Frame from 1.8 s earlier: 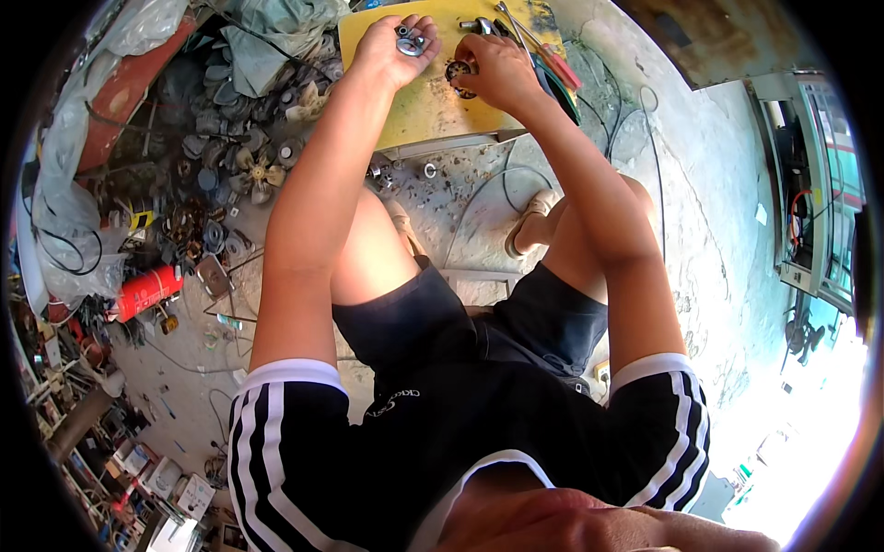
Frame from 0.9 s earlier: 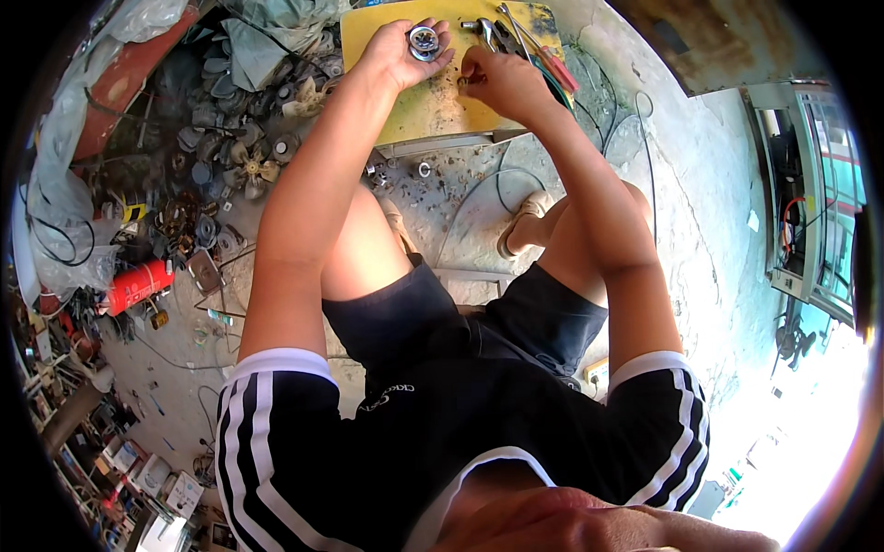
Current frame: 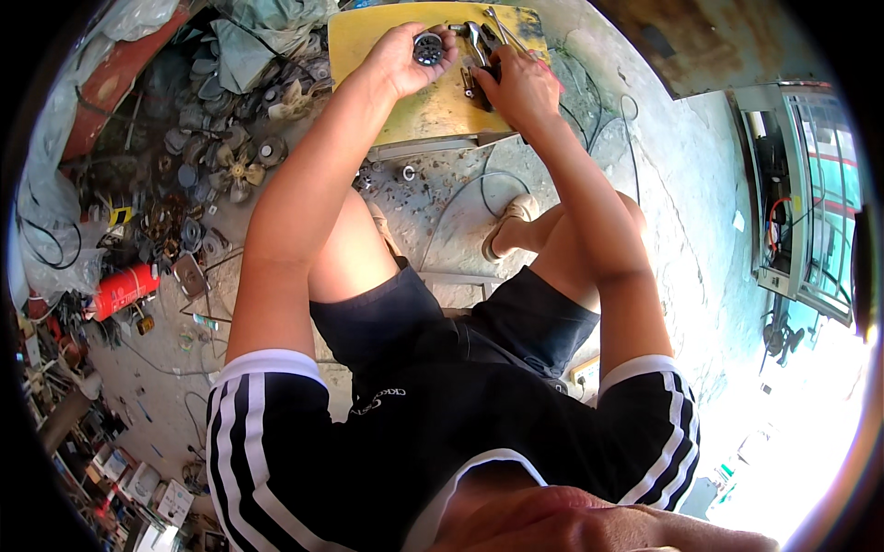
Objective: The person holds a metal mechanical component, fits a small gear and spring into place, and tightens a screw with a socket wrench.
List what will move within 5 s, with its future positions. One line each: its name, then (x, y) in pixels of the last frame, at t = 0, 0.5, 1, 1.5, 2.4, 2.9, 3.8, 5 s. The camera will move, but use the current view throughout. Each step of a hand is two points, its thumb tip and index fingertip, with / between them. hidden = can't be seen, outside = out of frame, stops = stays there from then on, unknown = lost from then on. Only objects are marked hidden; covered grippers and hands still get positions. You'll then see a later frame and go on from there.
ratchet socket wrench: (482, 55) (486, 57) (472, 77) (532, 65) (526, 56) (531, 66) stops
bunch of small screws: (468, 84) (468, 84) (468, 84) (468, 84) (468, 84) (468, 84) (458, 75) (417, 39)
left hand: (426, 22)/(443, 30) (417, 20)/(434, 26) (416, 20)/(436, 25) (410, 18)/(428, 23) (407, 15)/(424, 20) (418, 21)/(436, 29) (410, 22)/(430, 27) (412, 23)/(430, 25)
right hand: (477, 71)/(497, 62) (482, 51)/(491, 47) (462, 70)/(479, 70) (521, 62)/(529, 59) (523, 56)/(527, 52) (479, 65)/(490, 60) (460, 84)/(471, 72) (457, 84)/(462, 78)

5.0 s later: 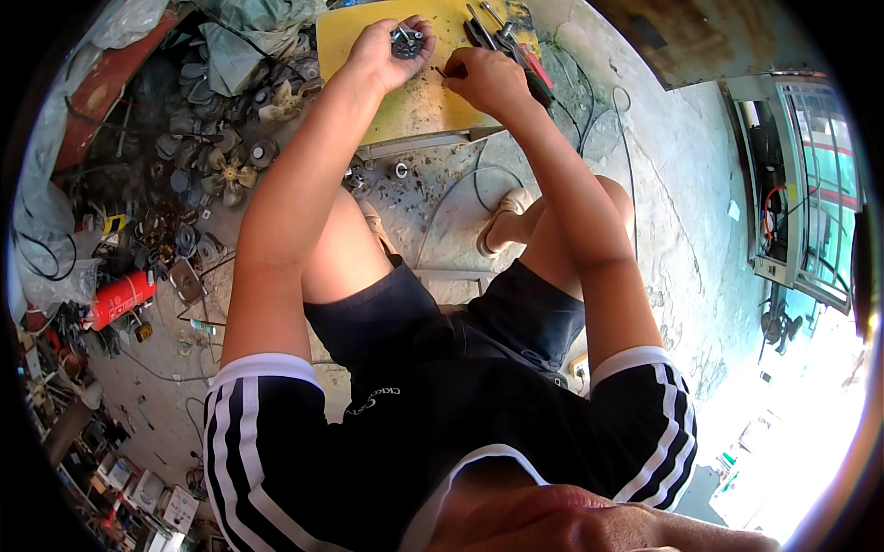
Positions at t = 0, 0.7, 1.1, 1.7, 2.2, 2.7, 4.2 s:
small round metal component: (406, 43) (399, 35) (387, 33) (426, 51) (412, 49) (402, 39) hidden
bunch of small screws: (406, 36) (396, 31) (384, 30) (424, 50) (409, 48) (402, 39) hidden
left hand: (401, 20)/(419, 21) (383, 13)/(406, 9) (371, 13)/(398, 8) (417, 27)/(438, 28) (402, 23)/(424, 24) (392, 15)/(402, 18) unknown
right hand: (448, 80)/(452, 73) (456, 86)/(458, 80) (467, 98)/(470, 94) (486, 32)/(487, 26) (456, 49)/(458, 43) (483, 24)/(486, 9) (547, 41)/(547, 30)

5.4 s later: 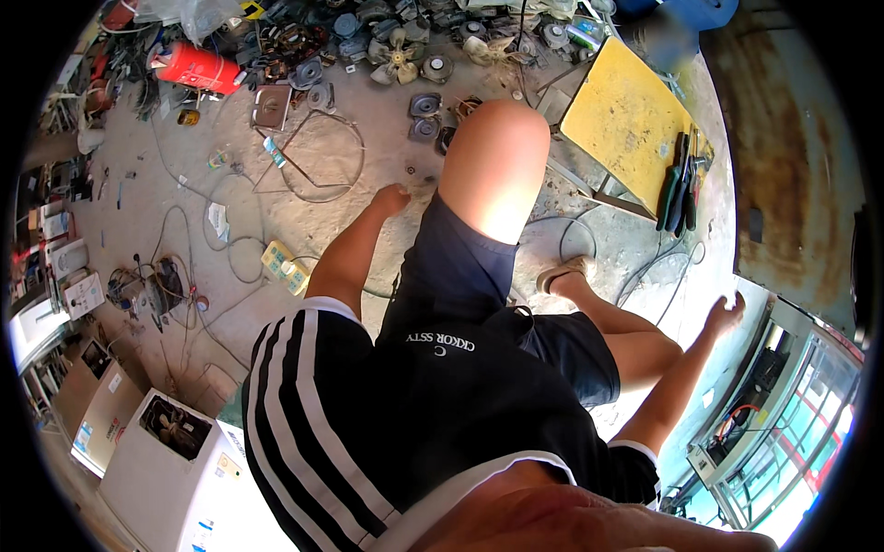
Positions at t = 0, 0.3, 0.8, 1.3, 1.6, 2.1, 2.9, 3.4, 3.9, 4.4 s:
gray metal motor: (437, 68) (437, 68) (437, 68) (437, 68) (435, 68) (434, 62) (545, 3) (652, 113) (676, 132) (668, 92)
left hand: (409, 196)/(402, 196) (414, 151)/(407, 143) (436, 94)/(411, 80) (443, 86)/(409, 69) (442, 84)/(409, 69) (443, 79)/(411, 69) outside/(522, 16) (646, 81)/(610, 96) (656, 70)/(651, 127) (645, 50)/(637, 87)
right hand: (726, 297)/(738, 291) (710, 342)/(727, 342) (701, 351)/(709, 350) (695, 361)/(699, 361) (695, 355)/(697, 356) (694, 353)/(694, 353) (694, 317)/(697, 315) (698, 300)/(703, 298) (701, 284)/(708, 281) (732, 224)/(744, 217)

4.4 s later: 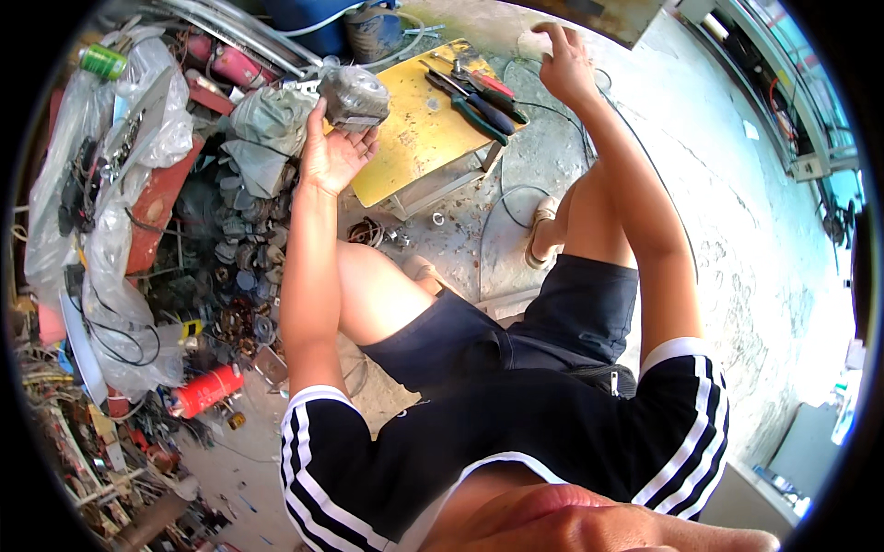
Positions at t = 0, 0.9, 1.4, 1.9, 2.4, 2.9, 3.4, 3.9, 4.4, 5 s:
ratchet socket wrench: (486, 94) (516, 114) (509, 66) (494, 69) (492, 75) (475, 84) (457, 88) (431, 81) stops
gray metal motor: (354, 98) (362, 93) (366, 89) (377, 94) (391, 107) stops
left hand: (319, 100)/(363, 110) (290, 98)/(336, 102) (355, 95)/(353, 98) (390, 112)/(359, 75) (414, 136)/(398, 97) (394, 138)/(356, 106) (415, 133)/(373, 94) stops
right hand: (542, 50)/(539, 31) (493, 86)/(495, 70) (502, 53)/(487, 54) (485, 58)/(472, 62) (484, 66)/(470, 68) (470, 86)/(469, 96) (461, 92)/(453, 70) (439, 92)/(421, 70) (443, 100)/(418, 79) (447, 98)/(422, 78)

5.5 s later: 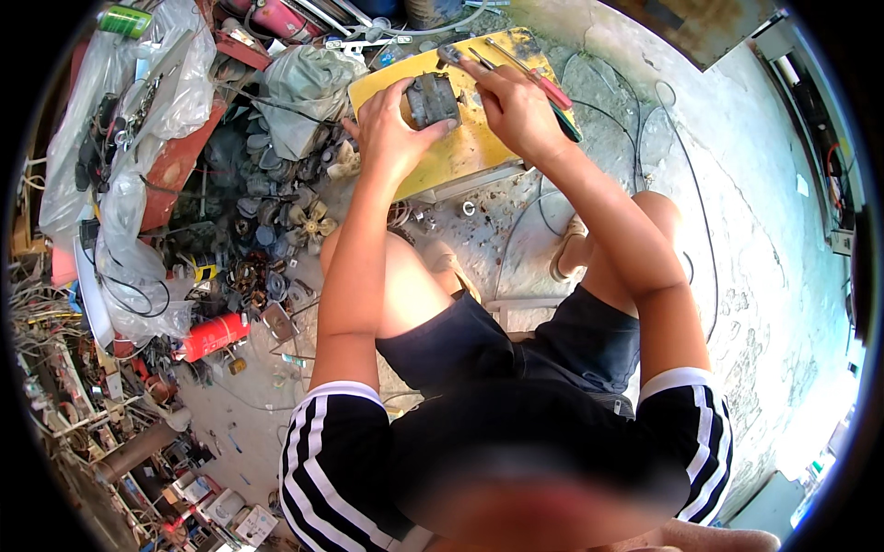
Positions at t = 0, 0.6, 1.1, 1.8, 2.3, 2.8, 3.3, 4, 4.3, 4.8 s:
ratchet socket wrench: (479, 77) (488, 79) (478, 76) (503, 78) (484, 84) (485, 75) (479, 55) (480, 68) stops
left hand: (452, 125)/(405, 79) (452, 125)/(408, 79) (450, 126)/(409, 78) (451, 127)/(409, 78) (459, 127)/(410, 76) (455, 123)/(414, 77) (463, 120)/(423, 74) (462, 119)/(423, 72) (463, 122)/(424, 76) (462, 122)/(424, 80)
right hand: (486, 91)/(466, 65) (486, 89)/(469, 65) (475, 78)/(461, 55) (498, 80)/(490, 60) (481, 88)/(470, 72) (470, 72)/(464, 78) (463, 62)/(464, 72) (467, 66)/(463, 72) (474, 80)/(480, 91) (472, 78)/(475, 75)

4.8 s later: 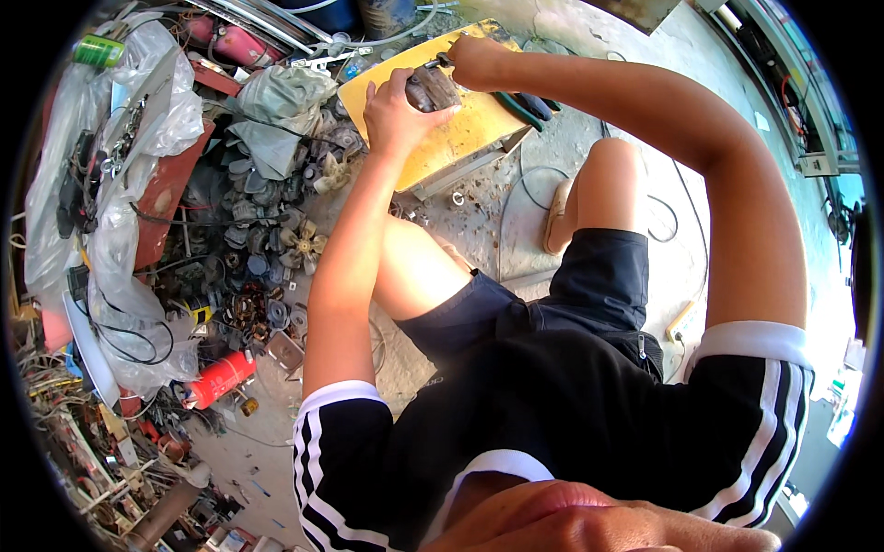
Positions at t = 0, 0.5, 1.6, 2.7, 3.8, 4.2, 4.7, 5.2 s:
ratchet socket wrench: (460, 62) (462, 65) (463, 64) (450, 59) (455, 85) (462, 78) (481, 70) (470, 59)
right hand: (456, 69)/(456, 67) (460, 77)/(460, 74) (467, 78)/(462, 71) (445, 67)/(445, 52) (460, 101)/(447, 70) (470, 94)/(458, 66) (482, 70)/(467, 55) (472, 55)/(470, 68)

